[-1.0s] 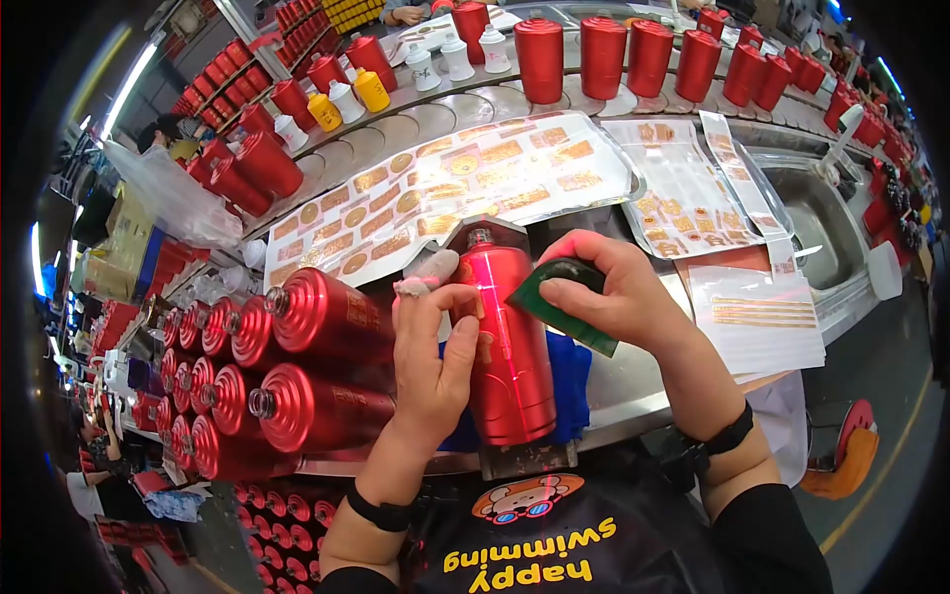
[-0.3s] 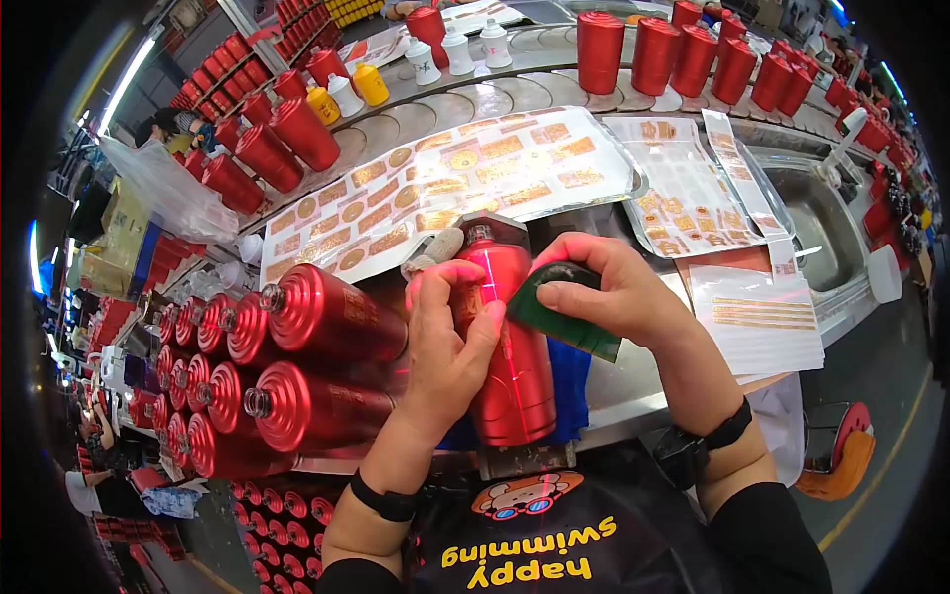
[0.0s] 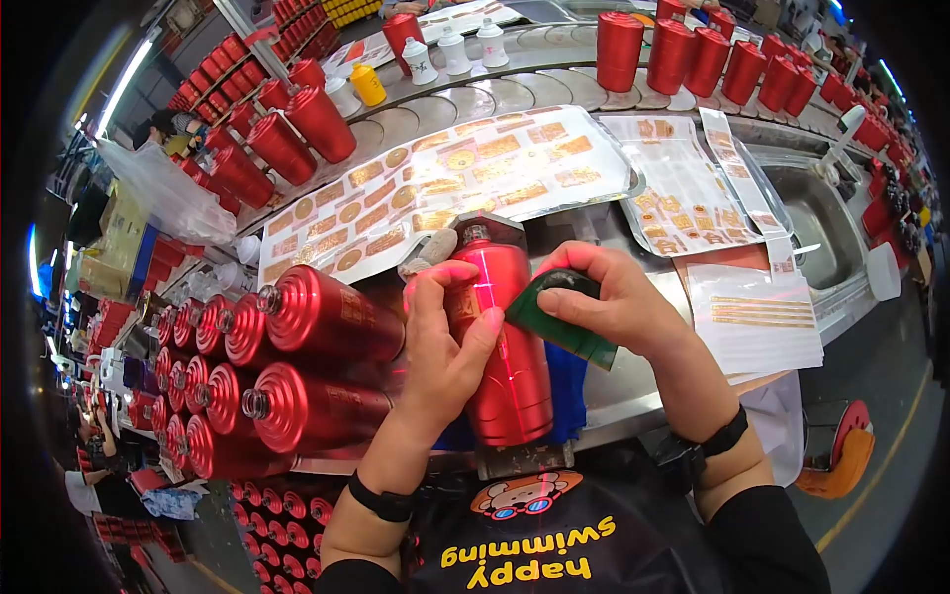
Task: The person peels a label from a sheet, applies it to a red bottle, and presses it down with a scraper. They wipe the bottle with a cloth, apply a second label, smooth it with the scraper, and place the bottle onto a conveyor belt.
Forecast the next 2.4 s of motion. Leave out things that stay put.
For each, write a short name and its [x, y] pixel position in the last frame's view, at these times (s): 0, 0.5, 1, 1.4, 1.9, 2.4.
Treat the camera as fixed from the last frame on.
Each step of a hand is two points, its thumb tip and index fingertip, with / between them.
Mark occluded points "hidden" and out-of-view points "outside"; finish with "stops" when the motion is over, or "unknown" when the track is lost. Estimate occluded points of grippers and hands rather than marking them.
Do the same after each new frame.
red bottle: [502, 339] [496, 338] [488, 340] [491, 340] [480, 353] [483, 341]
green scraper: [561, 315] [578, 317] [517, 400] [481, 324] [558, 298] hidden
left hand: [494, 314]/[469, 274] [525, 419]/[507, 342] [520, 443]/[460, 359] [508, 432]/[427, 365] [503, 389]/[475, 289] [494, 452]/[483, 376]
right hand: [541, 304]/[539, 287] [565, 299]/[563, 285] [513, 397]/[502, 372] [484, 318]/[481, 295] [549, 293]/[553, 275] [617, 179]/[592, 163]

